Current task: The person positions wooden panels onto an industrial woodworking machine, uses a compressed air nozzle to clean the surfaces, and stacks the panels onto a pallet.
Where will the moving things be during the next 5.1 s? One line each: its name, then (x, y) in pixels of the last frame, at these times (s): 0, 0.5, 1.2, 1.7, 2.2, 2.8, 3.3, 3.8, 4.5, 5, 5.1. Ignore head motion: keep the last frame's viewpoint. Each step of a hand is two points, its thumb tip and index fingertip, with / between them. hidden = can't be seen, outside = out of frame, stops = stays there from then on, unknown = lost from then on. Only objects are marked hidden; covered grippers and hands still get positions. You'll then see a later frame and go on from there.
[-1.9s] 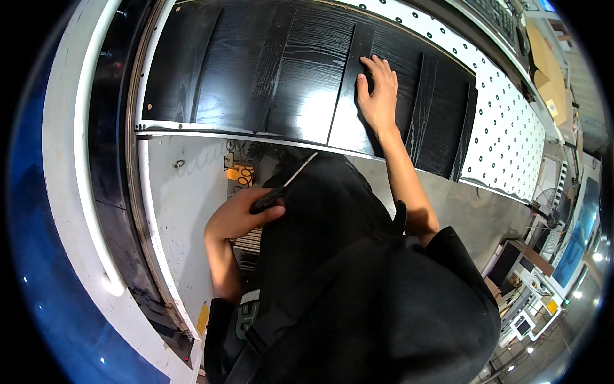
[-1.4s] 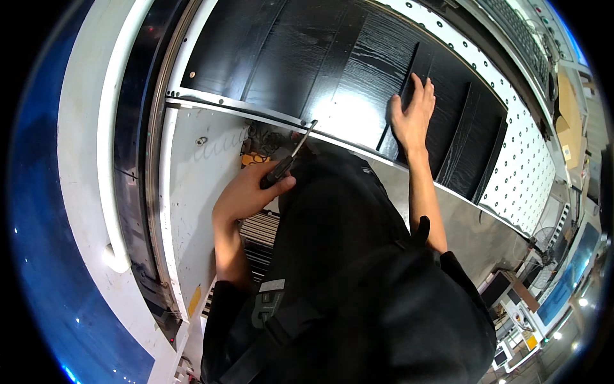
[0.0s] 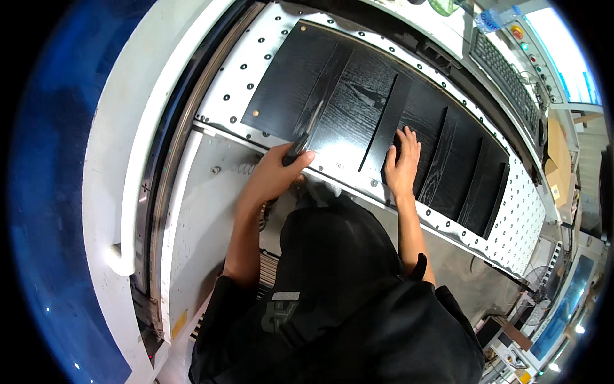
black wooden panel with battens: (389, 120) (389, 120) (389, 120) (389, 120) (390, 142) (394, 147) (435, 198) (473, 229) (499, 241) (514, 248) (509, 237)
black compressed air gun: (297, 147) (320, 194) (197, 145) (88, 181) (106, 189) hidden hidden hidden hidden (127, 155) (127, 155)
left hand: (314, 154)/(303, 168) (336, 205)/(324, 204) (217, 141)/(214, 158) (108, 157)/(110, 155) (111, 157)/(86, 191) (376, 155)/(363, 119) (434, 215)/(435, 178) (490, 233)/(502, 214) (481, 232)/(490, 217) (466, 242)/(478, 231) (443, 243)/(457, 233)
right hand: (394, 147)/(399, 132) (412, 148)/(403, 152) (410, 166)/(411, 160) (455, 176)/(455, 173) (486, 192)/(498, 194) (486, 210)/(492, 216) (489, 269)/(491, 276) (467, 316)/(463, 322) (485, 295)/(477, 297) (471, 299)/(470, 291) (458, 281)/(456, 279)

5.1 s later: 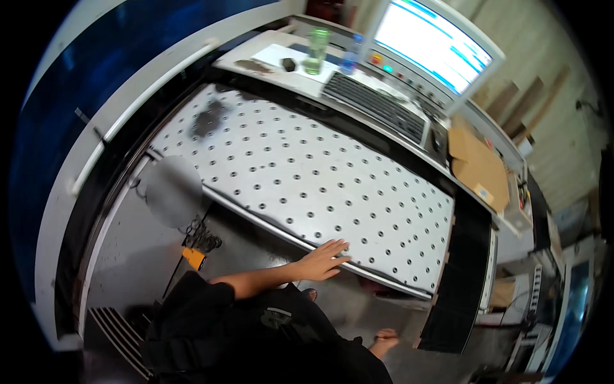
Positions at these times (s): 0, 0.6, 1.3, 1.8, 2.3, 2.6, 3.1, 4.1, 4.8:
left hand: (336, 270)/(350, 256) (201, 267)/(194, 258) (205, 322)/(198, 321) (212, 376)/(205, 374) outside outside outside outside (261, 377)/(266, 376)
right hand: (396, 332)/(391, 330) (217, 221)/(216, 224) (175, 232)/(176, 237) (198, 333)/(200, 335) outside outside (216, 371)/(219, 363) (175, 345)/(167, 336) (138, 374)/(130, 370)

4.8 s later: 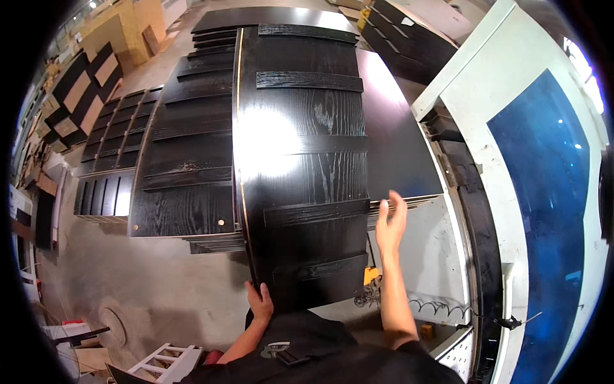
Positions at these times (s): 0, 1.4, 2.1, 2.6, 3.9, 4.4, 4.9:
black wooden panel with battens: (302, 158) (480, 330) outside (343, 383) outside outside outside
left hand: (265, 283)/(259, 280) (364, 249)/(355, 234) (427, 321)/(429, 306) (410, 356)/(411, 344) (410, 373)/(418, 376) (412, 379)/(421, 382) (445, 367)/(461, 363)
right hand: (387, 203)/(394, 195) outside outside (269, 383)/(267, 383) outside outside outside

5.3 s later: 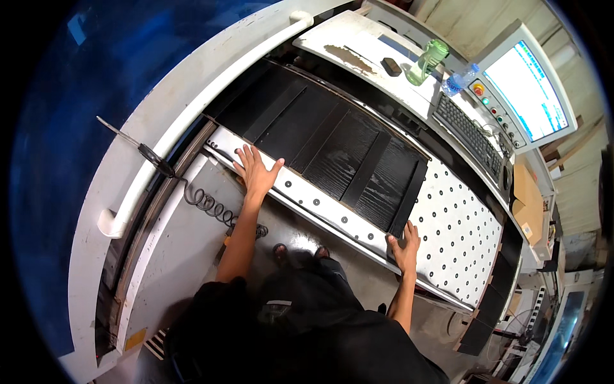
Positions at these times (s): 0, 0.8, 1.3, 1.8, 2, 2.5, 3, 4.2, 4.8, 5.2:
black wooden panel with battens: (321, 139) (324, 118) (329, 119) (327, 120) (326, 121) (322, 120) (327, 121) (317, 115) (316, 119) (321, 119)
left hand: (283, 162)/(250, 147) (276, 134)/(245, 123) (273, 136)/(242, 121) (252, 118)/(232, 111) (250, 117)/(235, 114) (248, 116)/(230, 115) (245, 115)/(226, 113) (246, 116)/(228, 118) stops
right hand: (388, 237)/(404, 222) (384, 208)/(398, 191) (381, 210)/(396, 195) (382, 211)/(399, 188) (382, 212)/(397, 189) (378, 209)/(394, 187) (378, 207)/(401, 185) (383, 207)/(396, 188) (384, 208)/(395, 189) (383, 212)/(394, 190)

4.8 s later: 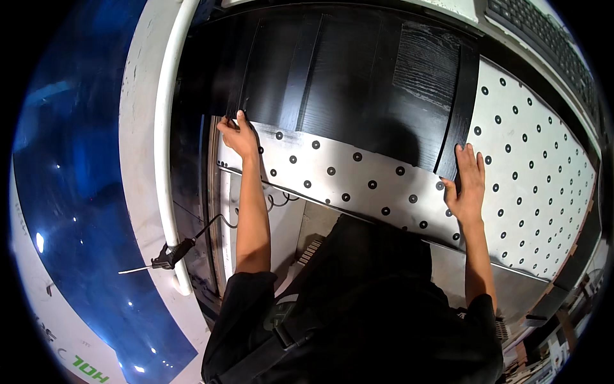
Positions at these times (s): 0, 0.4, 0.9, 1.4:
black wooden panel with battens: (312, 77) (320, 72) (329, 69) (332, 67)
left hand: (241, 111)/(229, 118) (238, 112)/(227, 119) (238, 109)/(223, 117) (246, 99)/(230, 105)

